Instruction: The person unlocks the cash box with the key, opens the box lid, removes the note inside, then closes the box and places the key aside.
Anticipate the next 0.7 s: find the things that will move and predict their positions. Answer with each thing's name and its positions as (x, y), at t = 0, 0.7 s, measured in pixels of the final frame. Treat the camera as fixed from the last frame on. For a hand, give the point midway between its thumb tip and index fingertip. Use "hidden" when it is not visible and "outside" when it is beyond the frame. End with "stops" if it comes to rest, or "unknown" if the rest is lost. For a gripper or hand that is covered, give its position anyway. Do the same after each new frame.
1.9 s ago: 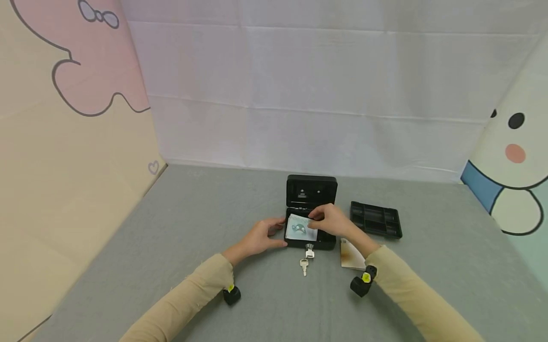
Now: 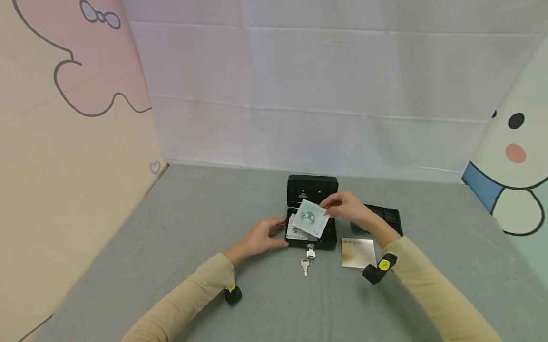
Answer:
folded teal banknote with round emblem: (311, 219) (346, 213)
right hand: (322, 210) (359, 205)

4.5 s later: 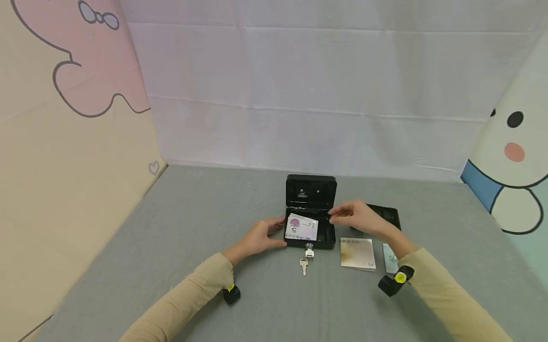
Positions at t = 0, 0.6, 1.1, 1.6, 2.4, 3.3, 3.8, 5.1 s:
folded purple 5 banknote: (302, 227) (301, 227) (301, 227) (301, 227) (304, 224) (338, 218) (365, 238) (360, 283)
right hand: (329, 218) (304, 226) (305, 226) (309, 223) (316, 216) (353, 213) (379, 232) (368, 271)

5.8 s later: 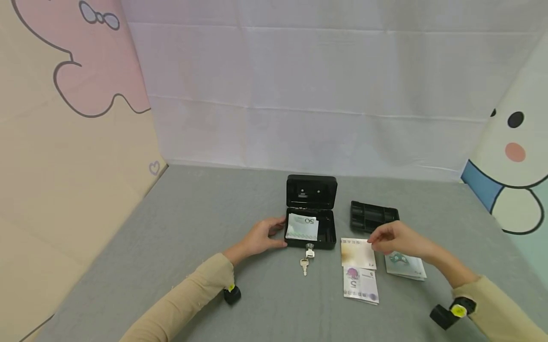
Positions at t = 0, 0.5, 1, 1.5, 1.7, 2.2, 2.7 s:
right hand: (369, 246) (334, 227) (313, 222) (313, 223) (313, 223) (311, 221) (306, 217)

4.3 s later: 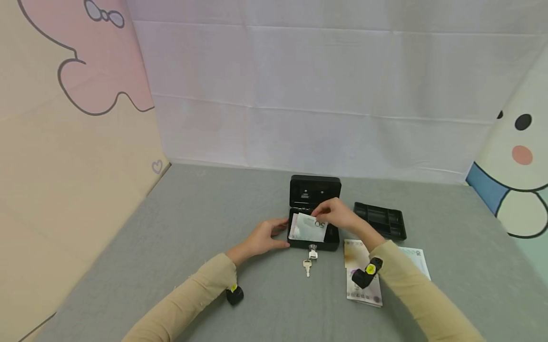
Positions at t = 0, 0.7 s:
folded green 50 banknote: (311, 227) (321, 217)
right hand: (313, 218) (326, 204)

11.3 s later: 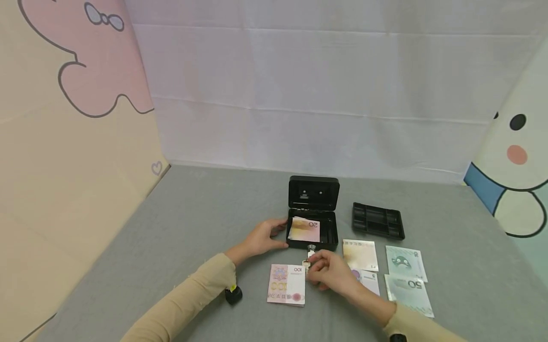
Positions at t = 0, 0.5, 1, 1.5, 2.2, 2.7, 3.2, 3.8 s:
folded orange-pink 20 banknote: (304, 230) (304, 230) (304, 230) (304, 230) (304, 229) (305, 229) (308, 226) (322, 218)
right hand: (306, 268) (318, 237) (314, 223) (311, 225) (314, 225) (314, 222) (317, 216) (331, 209)

